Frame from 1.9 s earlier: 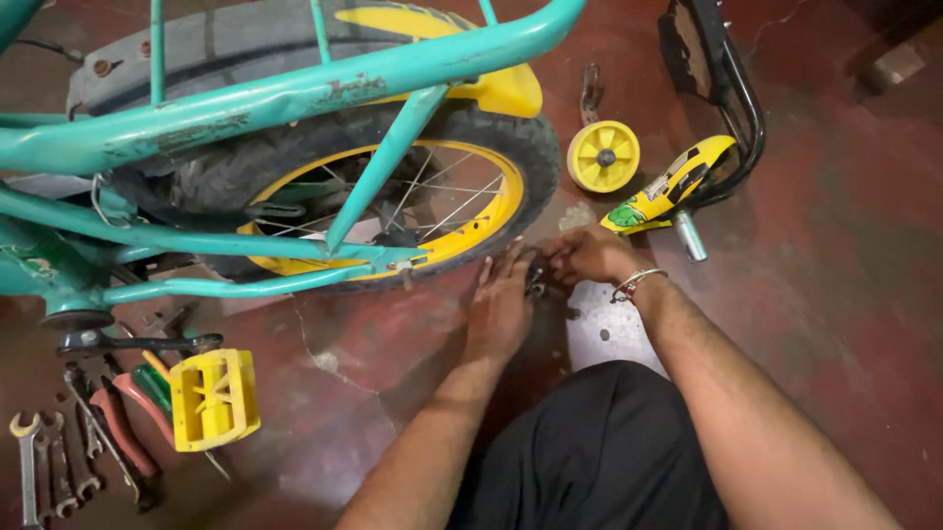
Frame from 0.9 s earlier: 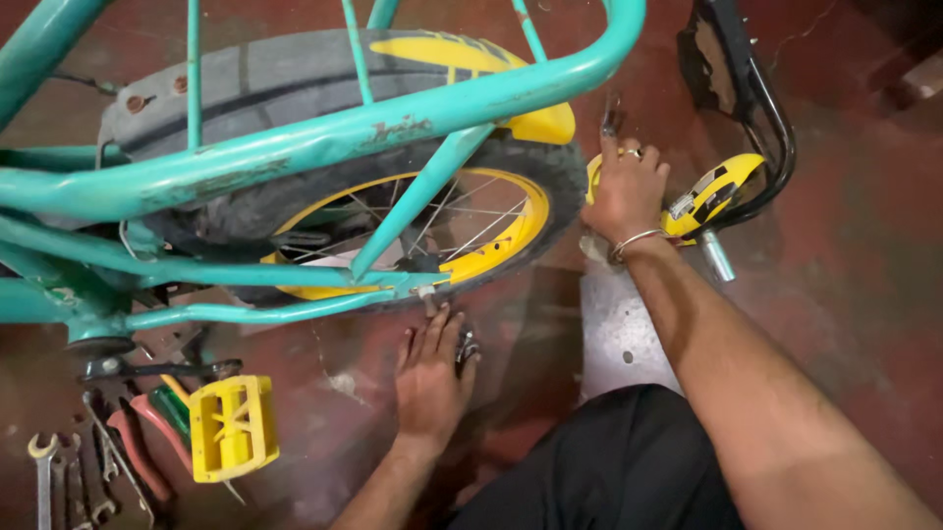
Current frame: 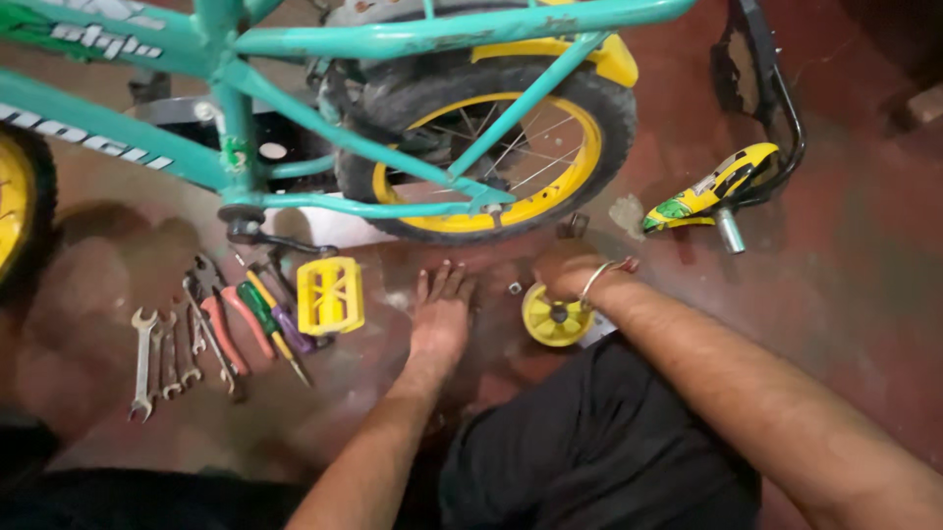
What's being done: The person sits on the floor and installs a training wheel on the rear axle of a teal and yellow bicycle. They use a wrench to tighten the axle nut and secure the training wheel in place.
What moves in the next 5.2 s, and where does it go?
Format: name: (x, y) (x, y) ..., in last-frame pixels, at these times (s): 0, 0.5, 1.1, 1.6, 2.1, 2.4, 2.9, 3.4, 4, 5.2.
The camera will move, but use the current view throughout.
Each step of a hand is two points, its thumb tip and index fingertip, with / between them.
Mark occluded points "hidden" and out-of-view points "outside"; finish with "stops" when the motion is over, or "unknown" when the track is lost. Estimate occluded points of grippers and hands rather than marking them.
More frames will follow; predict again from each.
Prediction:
yellow training wheel with metal bracket: (557, 309) (506, 328) (441, 357) (464, 354) stops
small steel axle nut: (514, 287) (514, 287) (514, 287) (514, 287) (514, 287) (506, 284) (490, 277) (470, 268) (509, 247) (488, 261)
left hand: (469, 310)/(469, 278) (432, 330)/(425, 297) (430, 324)/(444, 338) (446, 328)/(426, 350) (437, 333)/(422, 332) (426, 330)/(426, 326) (399, 337)/(390, 326) (434, 326)/(430, 321) (477, 263)/(474, 243) (481, 263)/(488, 261)
right hand: (550, 298)/(550, 281) (490, 321)/(491, 304) (434, 361)/(409, 347) (483, 322)/(478, 291) (514, 282)/(521, 274) (515, 301)/(534, 290) (487, 283)/(499, 276) (466, 279)/(476, 261) (500, 260)/(514, 243) (498, 265)/(498, 250)

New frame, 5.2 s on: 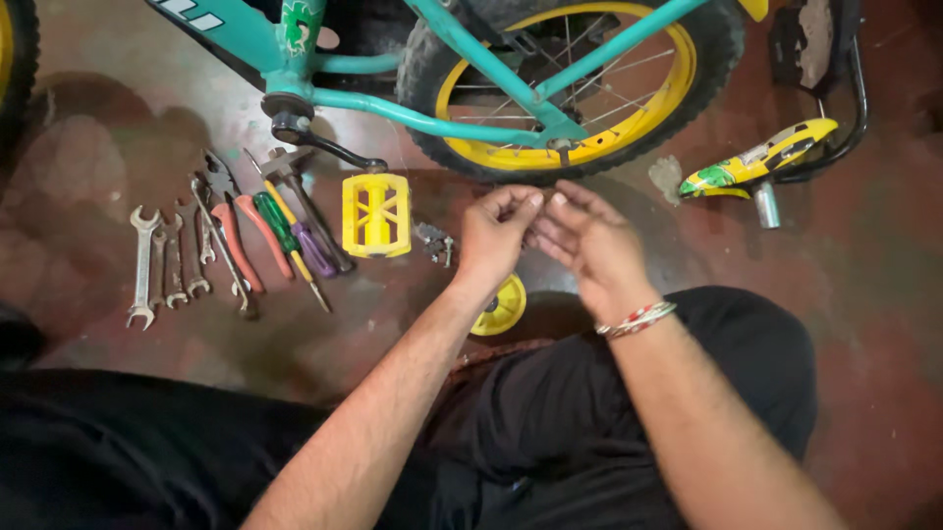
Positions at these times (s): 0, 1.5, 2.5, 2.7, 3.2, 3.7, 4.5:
small steel axle nut: (542, 196) (555, 161) (558, 151) stops
left hand: (535, 196)/(541, 196) (535, 174)/(545, 171) (556, 145)/(557, 168) (552, 147)/(556, 170) (555, 148)/(553, 173) (559, 145)/(554, 171) (547, 140)/(549, 157)
right hand: (558, 200)/(555, 185) (548, 169)/(570, 152) (572, 157)/(571, 156) (571, 158)/(569, 160) (573, 150)/(570, 159) (574, 153)/(570, 161) (574, 155)/(573, 153)

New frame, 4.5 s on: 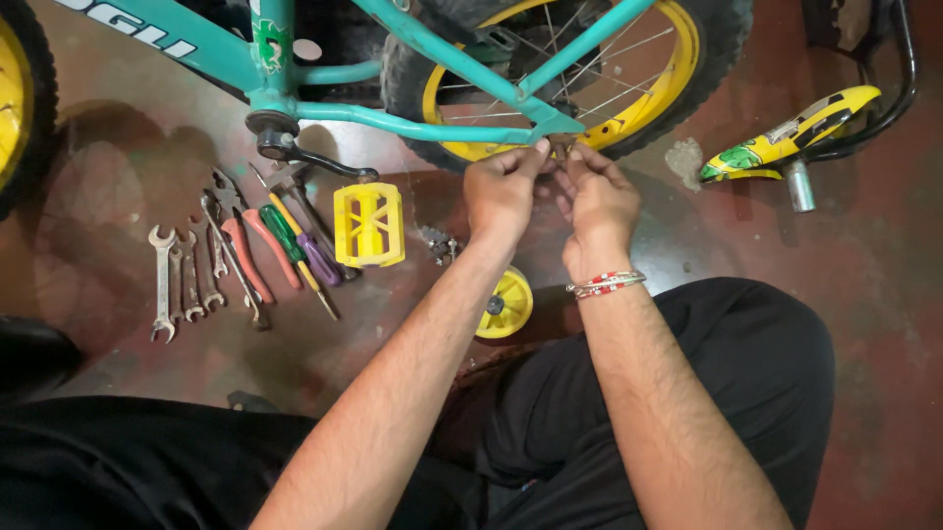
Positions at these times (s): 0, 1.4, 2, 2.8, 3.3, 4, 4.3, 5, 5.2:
yellow training wheel with metal bracket: (502, 303) (502, 303) (507, 311) (523, 271) (543, 260) (528, 258) stops
left hand: (543, 139)/(548, 156) (490, 241)/(486, 234) (509, 307)/(503, 281) (501, 252)/(491, 242) (525, 207)/(514, 165) (546, 165)/(533, 133) (551, 165)/(533, 134) stops
right hand: (574, 153)/(573, 150) (537, 216)/(544, 206) (493, 253)/(510, 259) (538, 215)/(531, 219) (557, 194)/(549, 198) (549, 189)/(545, 197) (547, 189)/(546, 195) (539, 196)/(548, 192) (567, 187)/(566, 175)

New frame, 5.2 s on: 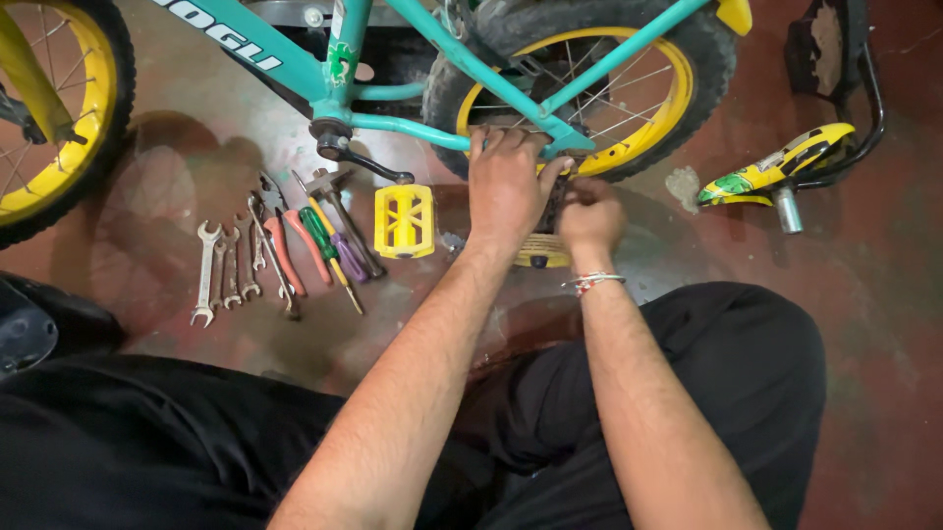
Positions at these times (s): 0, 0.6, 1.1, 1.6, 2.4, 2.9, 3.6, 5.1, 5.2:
yellow training wheel with metal bracket: (541, 244) (546, 257) (547, 241) (549, 238) (565, 221) (564, 230) hidden (486, 297) (486, 297)
teal and yellow bicycle: (342, 62) (342, 62) (342, 62) (342, 62) (355, 40) (359, 43) (343, 52) (317, 46) (314, 43)
left hand: (567, 166)/(546, 141) (567, 154)/(545, 135) (560, 163)/(545, 134) (540, 193)/(550, 127) (503, 168)/(515, 121) (439, 105)/(423, 108) (16, 24)/(108, 60) outside outside
right hand: (575, 191)/(574, 180) (586, 157)/(587, 145) (585, 162)/(587, 149) (596, 154)/(600, 137) (583, 143)/(612, 124) (603, 134)/(613, 129) (333, 91)/(365, 42) (292, 44)/(315, 12) (298, 59)/(314, 26)

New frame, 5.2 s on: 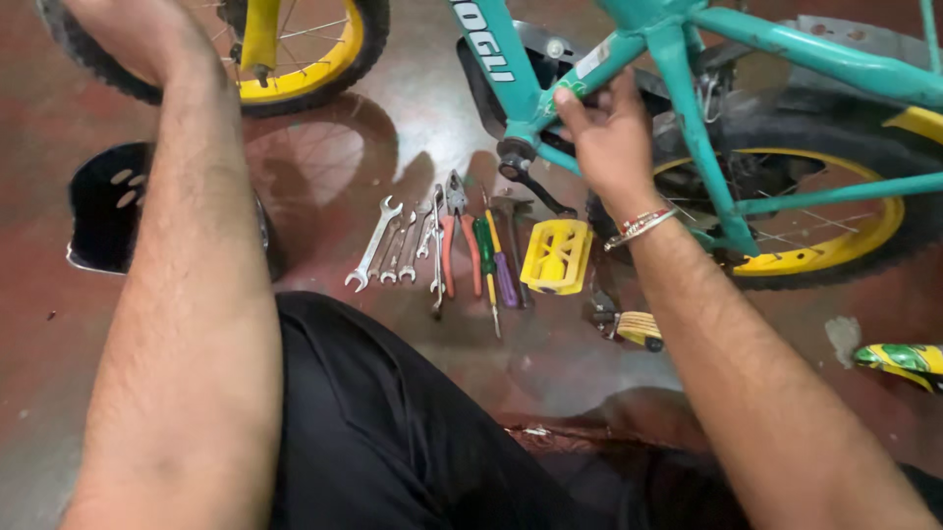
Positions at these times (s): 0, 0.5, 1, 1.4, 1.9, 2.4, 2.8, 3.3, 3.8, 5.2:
yellow training wheel with metal bracket: (638, 327) (638, 327) (638, 327) (638, 327) (638, 327) (638, 327) (638, 327) (638, 327) (638, 327) (721, 337)
teal and yellow bicycle: (572, 82) (564, 97) (570, 114) stops
bunch of small metal hardware: (601, 314) (601, 314) (601, 314) (601, 314) (618, 337) (603, 336) (592, 344) (577, 336) (586, 332) hidden
left hand: outside outside/(141, 12) (390, 56)/(403, 64) (654, 365)/(644, 352) (595, 352)/(623, 309) (590, 321)/(597, 317) (579, 309)/(576, 312) (562, 276)/(564, 262) (572, 292)/(572, 278) (745, 278)/(741, 245)
right hand: (560, 94)/(584, 70) (610, 181)/(615, 150) (646, 326)/(650, 324) (594, 369)/(607, 357) (590, 378)/(617, 344) (591, 375)/(614, 342) (599, 371)/(607, 340) (602, 354)/(601, 350) (596, 349)/(603, 344) (739, 286)/(749, 280)

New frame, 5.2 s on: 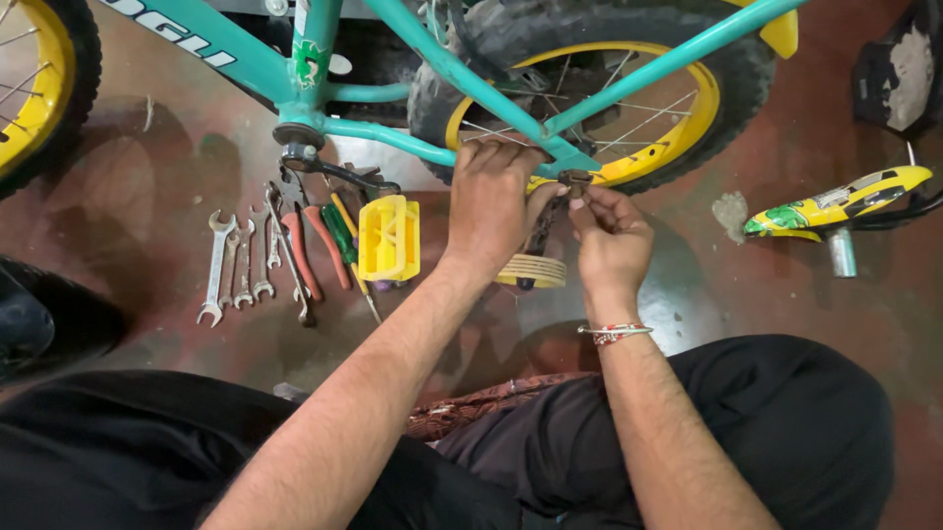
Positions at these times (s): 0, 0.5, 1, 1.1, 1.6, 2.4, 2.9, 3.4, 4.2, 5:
left hand: (558, 193)/(542, 158) (544, 195)/(542, 161) (537, 196)/(545, 159) (536, 196)/(544, 158) (549, 191)/(543, 153) (557, 192)/(540, 152) stops
right hand: (576, 199)/(586, 189) (586, 198)/(592, 192) (592, 193)/(599, 187) (596, 193)/(601, 188) (585, 206)/(592, 193) (569, 202)/(587, 196) stops

